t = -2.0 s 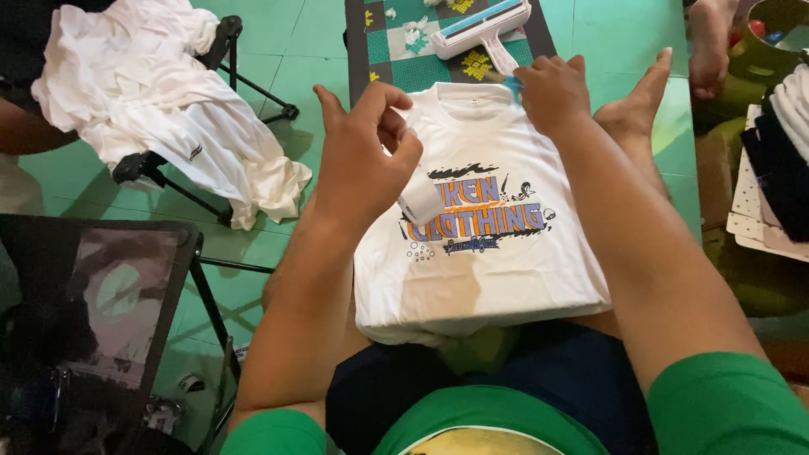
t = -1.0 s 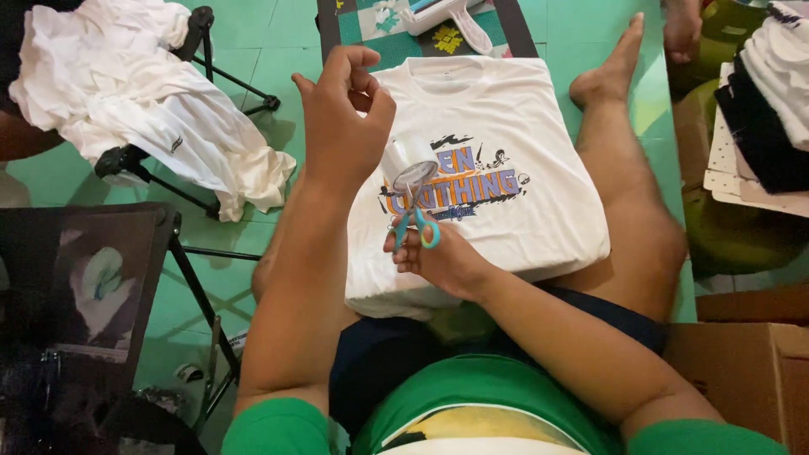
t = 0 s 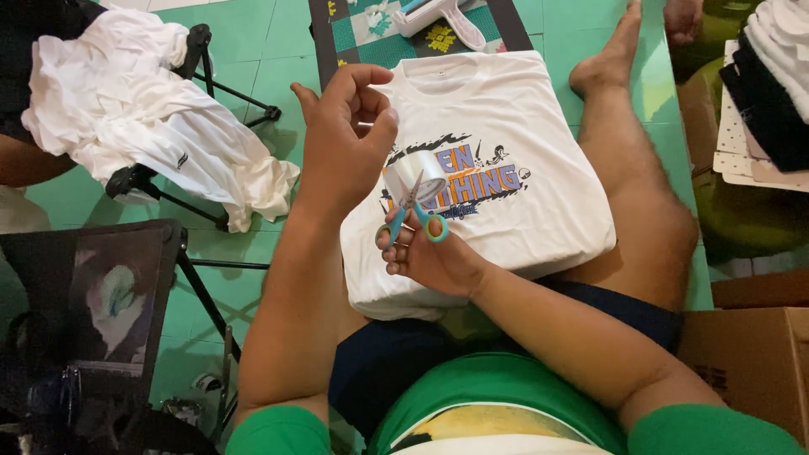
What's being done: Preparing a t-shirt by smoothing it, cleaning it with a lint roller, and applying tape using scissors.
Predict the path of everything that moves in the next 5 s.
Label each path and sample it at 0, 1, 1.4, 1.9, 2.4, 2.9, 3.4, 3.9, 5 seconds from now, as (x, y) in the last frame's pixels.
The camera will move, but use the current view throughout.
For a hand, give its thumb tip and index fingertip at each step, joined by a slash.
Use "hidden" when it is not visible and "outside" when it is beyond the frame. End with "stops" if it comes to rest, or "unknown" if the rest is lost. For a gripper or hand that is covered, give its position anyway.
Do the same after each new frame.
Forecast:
blue-handled scissors: (413, 210) (423, 217) (421, 217) (427, 212) (431, 212) (429, 214) (429, 215) (429, 207) (431, 201)
roll of clear tape: (416, 178) (442, 191) (444, 193) (450, 190) (459, 197) (445, 187) (449, 191) (442, 184) (438, 186)
left hand: (386, 114)/(391, 88) (412, 129)/(418, 107) (411, 133)/(417, 108) (418, 132)/(424, 106) (417, 129)/(424, 105) (415, 129)/(421, 103) (418, 131)/(423, 104) (413, 123)/(419, 93) (409, 115)/(416, 82)
right hand: (432, 222)/(393, 220) (434, 235)/(398, 215) (431, 234)/(398, 213) (449, 235)/(405, 209) (447, 238)/(412, 213) (440, 226)/(413, 216) (438, 236)/(414, 220) (433, 223)/(412, 209) (447, 214)/(409, 204)

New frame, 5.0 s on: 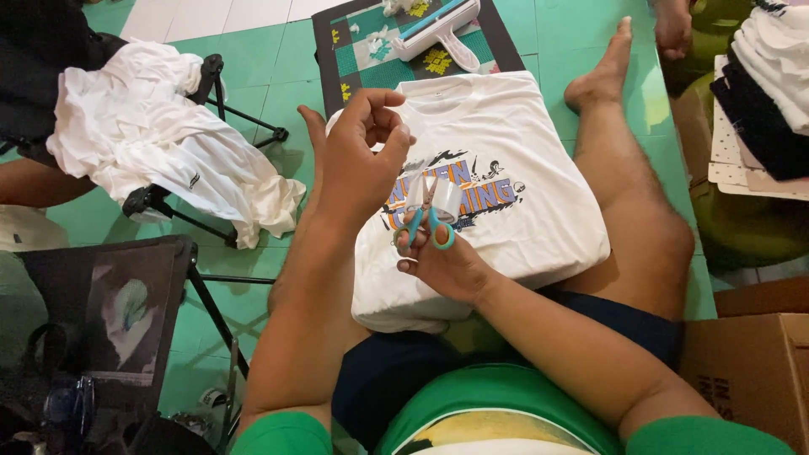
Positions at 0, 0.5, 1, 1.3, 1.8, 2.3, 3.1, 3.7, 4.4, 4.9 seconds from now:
blue-handled scissors: (427, 214) (502, 141) (434, 55) (424, 62) stops
roll of clear tape: (435, 200) (433, 197) (433, 197) (433, 197) (430, 196) (438, 195) (444, 215) (431, 226) (443, 233) (447, 232)
cut strip of clear tape: hidden (338, 136) (320, 165) (315, 164) (298, 162) (301, 208) hidden hidden hidden hidden
left hand: (400, 132)/(406, 103) (331, 133)/(322, 112) (318, 166)/(308, 155) (311, 165)/(303, 158) (286, 168)/(288, 166) (300, 219)/(304, 196) (447, 253)/(433, 234) (449, 255)/(443, 244) (454, 265)/(456, 258) (453, 264)/(453, 258)
right hand: (443, 225)/(407, 217) (486, 169)/(481, 163) (456, 59)/(449, 49) (434, 54)/(417, 52) (454, 209)/(436, 172) (452, 214)/(451, 196) (452, 249)/(455, 244) (458, 244)/(469, 223) (477, 236)/(481, 242) (475, 226)/(486, 217)

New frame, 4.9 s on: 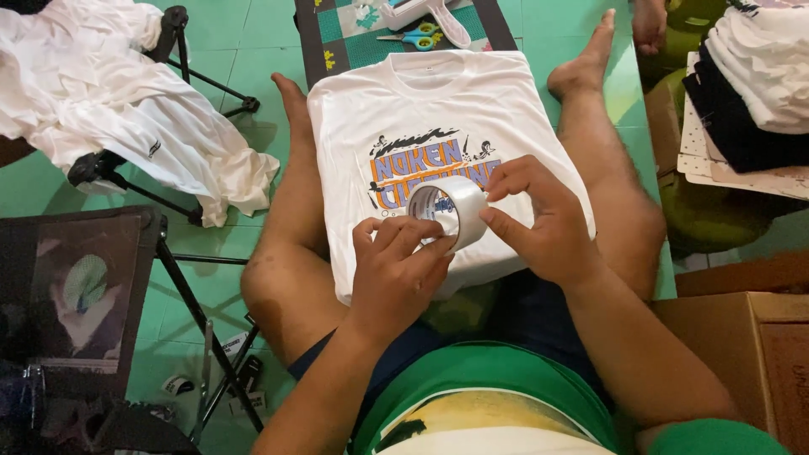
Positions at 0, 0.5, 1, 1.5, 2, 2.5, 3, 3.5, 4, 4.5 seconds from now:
roll of clear tape: (447, 214) (449, 212) (440, 214) (442, 213) (442, 212) (444, 212) (450, 216) (460, 222) (459, 218) (481, 170)
left hand: (452, 246)/(454, 240) (452, 247)/(452, 239) (451, 246)/(446, 237) (452, 244)/(447, 236) (451, 245)/(447, 236) (450, 243)/(449, 236) (456, 249)/(459, 242) (460, 254)/(464, 252) (458, 254)/(459, 247) (360, 219)/(356, 211)
right hand: (480, 207)/(491, 199) (499, 198)/(502, 195) (475, 238)/(473, 237) (474, 220)/(473, 209) (476, 221)/(473, 221) (478, 215)/(474, 218) (485, 219)/(484, 218) (486, 223)/(486, 221) (463, 242)/(474, 217) (505, 152)/(494, 158)

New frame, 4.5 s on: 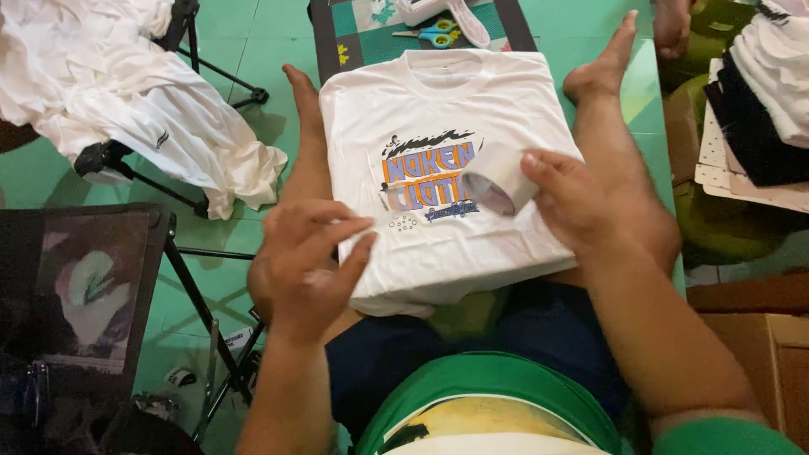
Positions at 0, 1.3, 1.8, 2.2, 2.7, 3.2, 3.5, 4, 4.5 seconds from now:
roll of clear tape: (498, 178) (375, 44) stops
cut strip of clear tape: hidden (413, 242) (457, 287) (478, 294) (511, 373) (520, 363) (519, 335) (520, 331) (511, 313)
left hand: (375, 230)/(372, 222) (414, 257)/(416, 250) (432, 291)/(440, 286) (443, 307)/(424, 294) (476, 377)/(483, 370) (491, 336)/(481, 321) (495, 315)/(482, 300) (497, 316)/(484, 299) (500, 299)/(488, 283)
right hand: (524, 162)/(512, 167) (446, 270)/(416, 238) (491, 282)/(490, 283) (520, 289)/(521, 299) (549, 379)/(504, 321) (537, 352)/(468, 256) (525, 321)/(466, 237) (512, 322)/(457, 266) (501, 311)/(498, 297)

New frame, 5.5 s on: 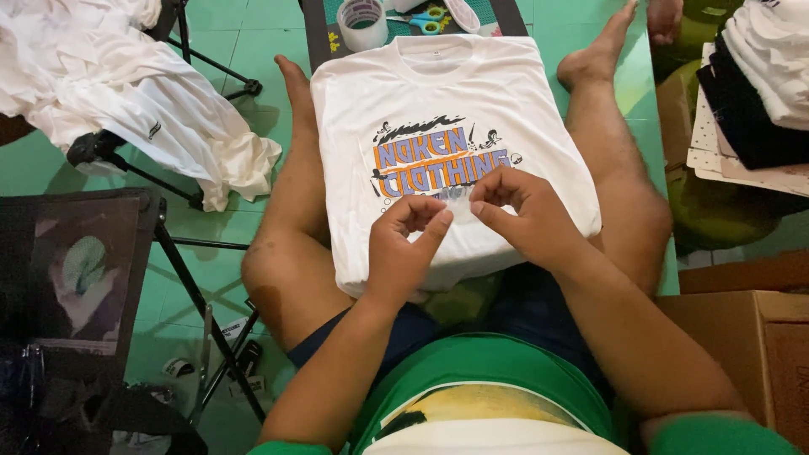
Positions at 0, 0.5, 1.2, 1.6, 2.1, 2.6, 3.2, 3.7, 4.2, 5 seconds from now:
cut strip of clear tape: (460, 206) (452, 205) (450, 204) (450, 206) (454, 209) (448, 212) (448, 224) (448, 217) (445, 220) (432, 242)
left hand: (450, 213)/(444, 210) (438, 210)/(434, 212) (430, 207)/(428, 210) (432, 210)/(429, 214) (448, 221)/(446, 218) (444, 224)/(442, 223) (449, 234)/(447, 231) (440, 231)/(438, 230) (433, 233)/(427, 232) (434, 230)/(432, 238)
right hand: (473, 206)/(472, 200) (467, 212)/(465, 198) (475, 202)/(469, 190) (466, 199)/(470, 198) (468, 200)/(472, 202) (463, 202)/(467, 206) (453, 214)/(448, 212) (456, 211)/(456, 208) (469, 216)/(468, 216) (440, 246)/(430, 240)

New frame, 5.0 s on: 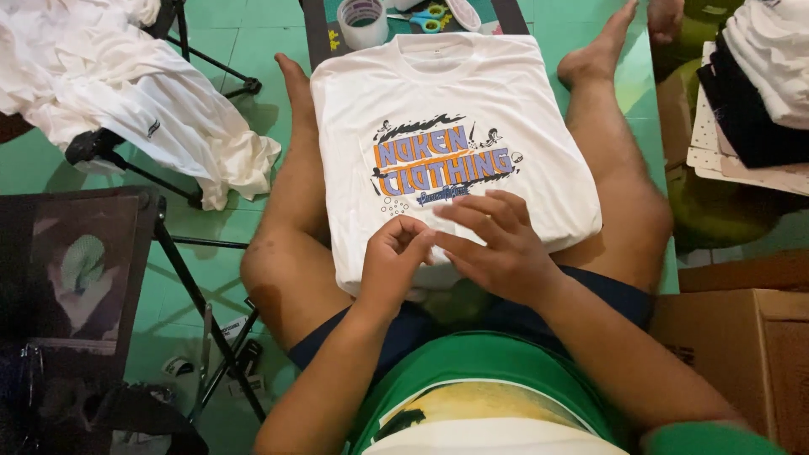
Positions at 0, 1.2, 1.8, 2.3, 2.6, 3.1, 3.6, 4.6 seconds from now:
cut strip of clear tape: (432, 240) (386, 136) (426, 102) hidden hidden hidden (470, 81) (444, 79)
left hand: (435, 228)/(432, 236) (401, 186)/(371, 132) (401, 188)/(359, 127) (385, 156)/(361, 129) (412, 130)/(391, 109) (395, 106)/(385, 80) (386, 112)/(384, 89) (386, 107)/(389, 86)
right hand: (440, 244)/(431, 238) (384, 144)/(384, 143) (424, 98)/(421, 103) (513, 56)/(510, 50) (464, 63)/(462, 68) unknown

